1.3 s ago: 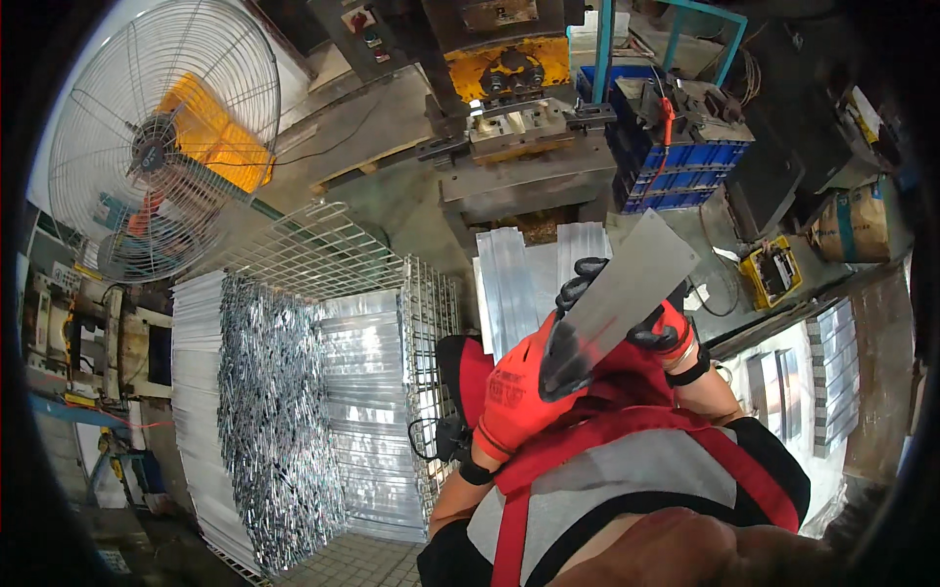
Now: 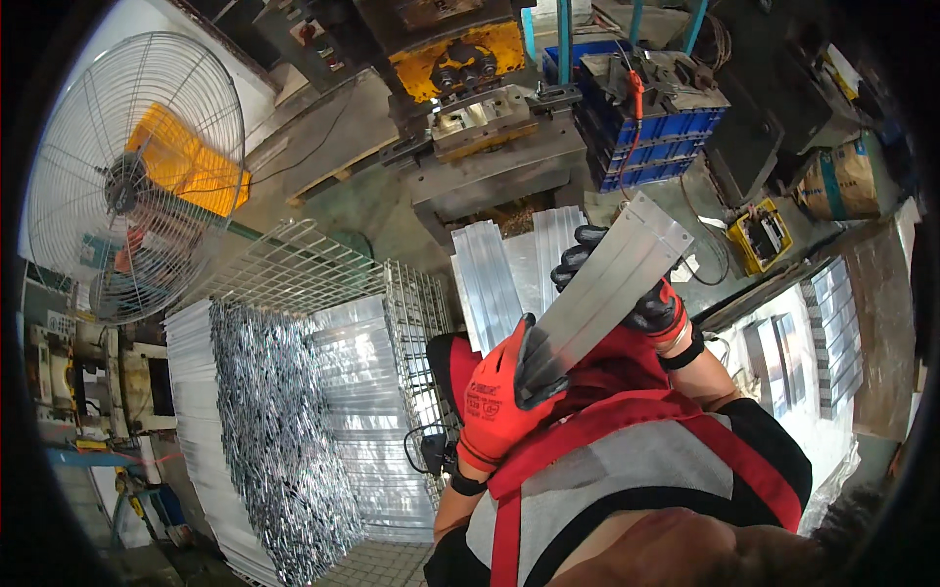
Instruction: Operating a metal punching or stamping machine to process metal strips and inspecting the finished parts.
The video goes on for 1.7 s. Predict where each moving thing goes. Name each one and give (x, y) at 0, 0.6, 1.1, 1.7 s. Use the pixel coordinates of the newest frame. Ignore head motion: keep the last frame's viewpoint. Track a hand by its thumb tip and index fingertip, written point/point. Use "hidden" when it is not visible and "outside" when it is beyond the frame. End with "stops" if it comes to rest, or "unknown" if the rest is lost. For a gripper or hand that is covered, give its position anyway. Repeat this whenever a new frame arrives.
bunch of punched metal strips: (605, 293) (597, 291) (583, 283) (546, 277)
left hand: (561, 385)/(527, 322) (560, 385)/(526, 323) (559, 387)/(533, 321) (527, 349)/(535, 326)
right hand: (654, 296)/(584, 236) (645, 294)/(585, 236) (623, 282)/(575, 226) (580, 242)/(581, 195)

